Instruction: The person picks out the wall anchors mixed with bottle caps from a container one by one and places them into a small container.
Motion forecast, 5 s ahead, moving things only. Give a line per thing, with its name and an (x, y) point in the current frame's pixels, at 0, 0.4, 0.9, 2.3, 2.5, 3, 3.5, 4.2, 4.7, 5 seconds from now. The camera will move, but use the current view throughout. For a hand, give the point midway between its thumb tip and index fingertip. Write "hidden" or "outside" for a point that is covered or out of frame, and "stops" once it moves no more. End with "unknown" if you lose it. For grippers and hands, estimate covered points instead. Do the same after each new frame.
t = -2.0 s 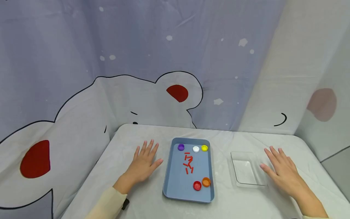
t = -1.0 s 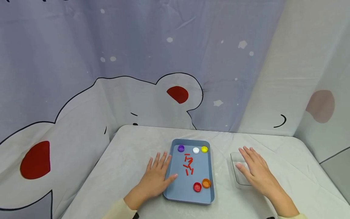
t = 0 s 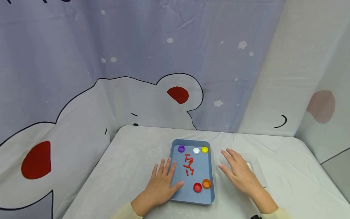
right hand: (218, 157) (210, 158) (204, 160) (191, 167) (192, 168) stops

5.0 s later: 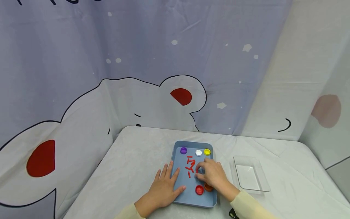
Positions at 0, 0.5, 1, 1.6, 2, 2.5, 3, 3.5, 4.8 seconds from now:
red wall anchor: (197, 171) (202, 164) (212, 162) (226, 161) (234, 161) (244, 161) (247, 161) (244, 176) (244, 176)
right hand: (194, 172) (200, 165) (208, 163) (223, 161) (231, 161) (240, 161) (243, 161) (242, 160) (207, 164)

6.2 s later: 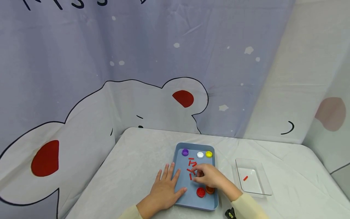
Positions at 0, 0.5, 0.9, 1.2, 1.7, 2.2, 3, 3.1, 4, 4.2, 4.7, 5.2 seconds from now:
red wall anchor: (191, 177) (191, 177) (191, 177) (191, 177) (190, 178) (191, 177) (202, 173) (204, 173) (226, 170) (230, 170) (242, 170) (249, 171)
right hand: (190, 175) (187, 176) (188, 177) (188, 177) (187, 178) (188, 177) (199, 174) (202, 174) (222, 171) (226, 171) (238, 171) (245, 171)

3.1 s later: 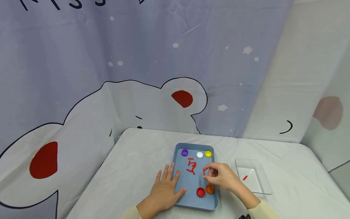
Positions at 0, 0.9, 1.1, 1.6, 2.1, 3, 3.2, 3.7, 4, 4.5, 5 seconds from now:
red wall anchor: (204, 173) (225, 170) (230, 170) (241, 170) (248, 171) (246, 179) stops
right hand: (201, 174) (222, 171) (226, 171) (238, 171) (245, 171) (252, 169) (246, 169) (229, 167) (221, 165) (210, 167) (201, 168)

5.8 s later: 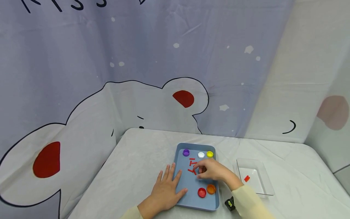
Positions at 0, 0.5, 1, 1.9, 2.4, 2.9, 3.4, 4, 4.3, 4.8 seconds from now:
red wall anchor: (195, 173) (195, 173) (195, 173) (194, 173) (194, 173) (194, 173) (195, 173) (197, 168) (204, 168) (217, 169)
right hand: (194, 173) (192, 173) (192, 173) (192, 173) (192, 173) (192, 174) (192, 174) (196, 169) (201, 168) (214, 169)

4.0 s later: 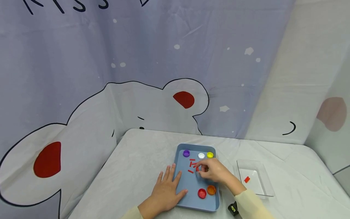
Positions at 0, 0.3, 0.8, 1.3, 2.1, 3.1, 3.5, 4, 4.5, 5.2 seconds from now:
red wall anchor: (197, 169) (204, 169) (217, 169) (232, 169) (254, 172) (253, 180) stops
right hand: (196, 169) (201, 169) (214, 170) (229, 170) (250, 173) (250, 170) (230, 167) (213, 165) (201, 168) (192, 170)

